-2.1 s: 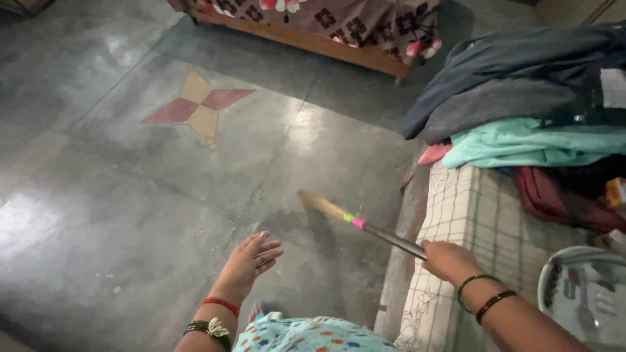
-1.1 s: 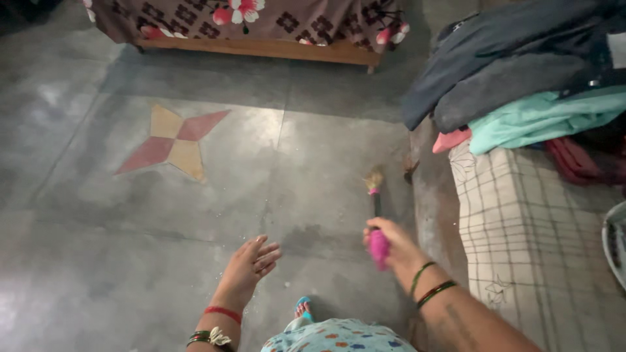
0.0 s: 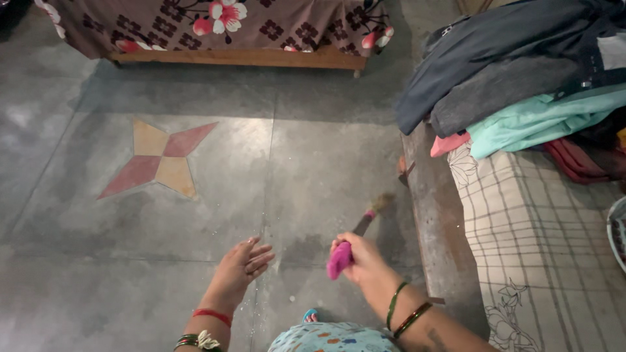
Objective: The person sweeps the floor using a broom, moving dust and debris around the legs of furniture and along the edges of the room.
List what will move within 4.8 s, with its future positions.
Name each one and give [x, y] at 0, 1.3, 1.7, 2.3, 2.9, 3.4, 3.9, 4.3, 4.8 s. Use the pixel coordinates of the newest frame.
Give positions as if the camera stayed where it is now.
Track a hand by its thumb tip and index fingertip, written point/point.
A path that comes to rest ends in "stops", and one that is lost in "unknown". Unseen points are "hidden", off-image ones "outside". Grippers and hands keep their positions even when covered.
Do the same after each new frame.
grass broom with pink handle: [362, 226] [328, 223] [370, 220] [363, 200] [391, 184] [396, 180] [397, 191] [382, 180] [405, 201]
left hand: [248, 240]/[260, 239] [238, 237]/[251, 237] [234, 239]/[246, 239] [254, 228]/[262, 228] [287, 215]/[292, 216] [312, 210]/[313, 210] [328, 211]/[328, 212] [325, 227]/[324, 227] [326, 249]/[325, 247]
right hand: [340, 236]/[342, 238] [324, 241]/[326, 248] [351, 225]/[353, 227] [364, 214]/[364, 219] [386, 197]/[388, 200] [397, 196]/[397, 200] [396, 207]/[395, 211] [393, 199]/[397, 201] [392, 219]/[395, 222]

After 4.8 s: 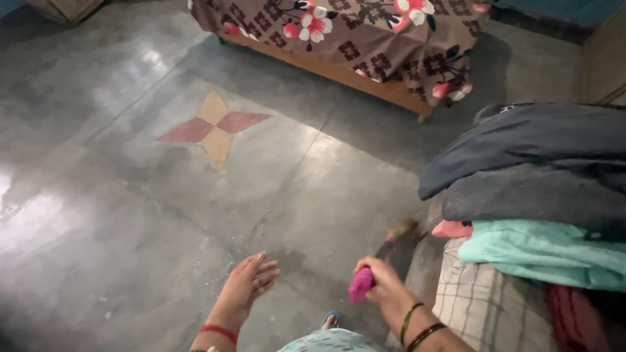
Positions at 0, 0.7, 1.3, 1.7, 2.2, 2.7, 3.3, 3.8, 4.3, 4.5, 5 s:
grass broom with pink handle: [382, 252] [350, 270] [324, 267] [329, 297] [314, 286] [327, 282] [318, 323] [315, 288] [345, 282] [347, 261] [340, 287]
left hand: [259, 256]/[266, 255] [194, 328]/[209, 321] [192, 341]/[206, 331] [202, 342]/[215, 332] [202, 346]/[216, 336] [203, 347]/[216, 336] [183, 341]/[197, 331] [180, 342]/[195, 331] [193, 325]/[206, 318] stops
right hand: [360, 264]/[361, 268] [335, 293]/[335, 301] [324, 293]/[328, 298] [311, 308]/[313, 312] [317, 315]/[320, 316] [331, 298]/[333, 301] outside/[343, 327] [349, 329]/[342, 300] [370, 308]/[371, 285] [365, 293]/[370, 277] [323, 285]/[326, 288]

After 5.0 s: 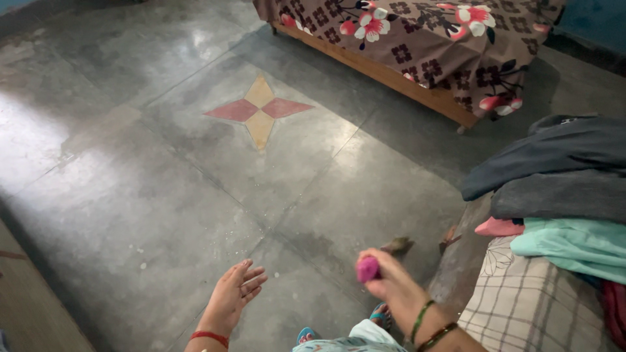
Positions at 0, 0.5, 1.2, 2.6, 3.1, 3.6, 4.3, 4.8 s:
grass broom with pink handle: [379, 257] [366, 235] [364, 240] [382, 240] [374, 227] [387, 224] [399, 197] [393, 178]
left hand: [243, 263]/[252, 262] [238, 263]/[248, 261] [245, 257]/[253, 257] [243, 257]/[251, 257] [240, 253]/[249, 255] [272, 230]/[277, 232] [302, 205]/[306, 206] [296, 207]/[300, 207]
right hand: [363, 253]/[365, 257] [368, 261]/[368, 264] [381, 267]/[381, 269] [386, 259]/[387, 260] [383, 250]/[383, 249] [402, 241]/[403, 243] [399, 207]/[400, 211] [391, 191]/[391, 195]

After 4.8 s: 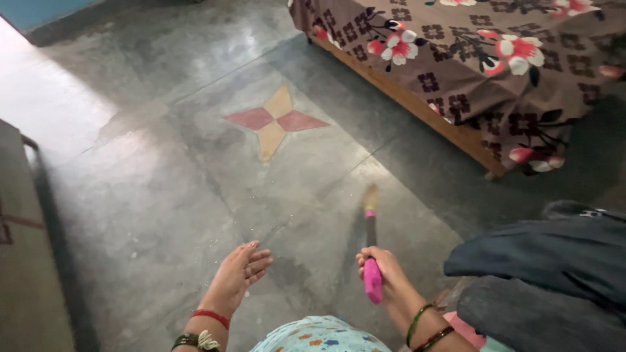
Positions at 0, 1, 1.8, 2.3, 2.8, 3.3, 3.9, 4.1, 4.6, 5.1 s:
grass broom with pink handle: [372, 234] [394, 228] [396, 228] [394, 231] [418, 207] [386, 224] [357, 210] [337, 208] [244, 275] outside
left hand: [249, 246]/[259, 244] [253, 243]/[262, 241] [269, 238]/[276, 238] [294, 212]/[299, 214] [294, 216]/[297, 219] [292, 221]/[293, 224] [281, 229]/[286, 232] [260, 242]/[265, 244] [175, 345]/[187, 332] outside
right hand: [365, 248]/[364, 252] [378, 236]/[378, 239] [392, 236]/[392, 238] [382, 234]/[385, 237] [416, 219]/[412, 222] [375, 241]/[377, 244] [362, 230]/[364, 231] [346, 231]/[347, 231] [280, 291]/[272, 283] outside/[235, 341]

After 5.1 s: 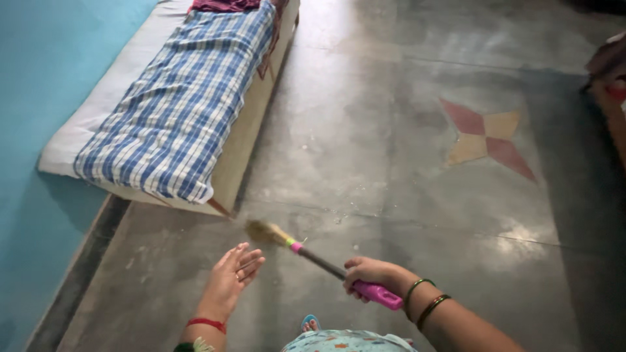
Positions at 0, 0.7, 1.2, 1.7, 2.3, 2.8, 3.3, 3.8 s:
grass broom with pink handle: [318, 261] [293, 252] [306, 227] [277, 240] [259, 268] [256, 269] [274, 282] [234, 258]
left hand: [239, 248]/[248, 247] [224, 252]/[234, 251] [245, 252]/[253, 251] [206, 236]/[221, 233] [167, 239]/[184, 239] [161, 241]/[178, 243] [181, 235]/[196, 240] [185, 235]/[202, 238]
right hand: [347, 285]/[346, 267] [318, 273]/[318, 260] [328, 247]/[322, 239] [294, 252]/[294, 250] [273, 301]/[290, 280] [260, 303]/[266, 294] [278, 318]/[288, 303] [235, 296]/[247, 278]

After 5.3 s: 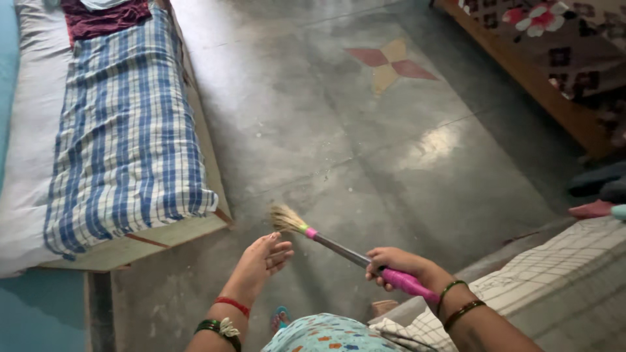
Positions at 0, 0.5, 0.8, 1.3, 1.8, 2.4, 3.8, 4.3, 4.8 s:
grass broom with pink handle: [340, 249] [367, 231] [348, 244] [372, 217] [349, 241] [359, 222] [357, 229] [349, 226] [355, 252]
left hand: [272, 236]/[280, 236] [291, 237]/[298, 237] [285, 234]/[292, 234] [286, 237]/[292, 237] [285, 240]/[290, 239] [288, 243]/[295, 243] [271, 252]/[279, 249] [280, 249]/[287, 248] [268, 264]/[276, 260]
right hand: [372, 268]/[364, 259] [385, 264]/[387, 247] [375, 263]/[371, 258] [378, 246]/[383, 231] [372, 258]/[371, 256] [374, 242]/[373, 237] [375, 243]/[375, 243] [372, 249]/[367, 236] [398, 278]/[396, 271]

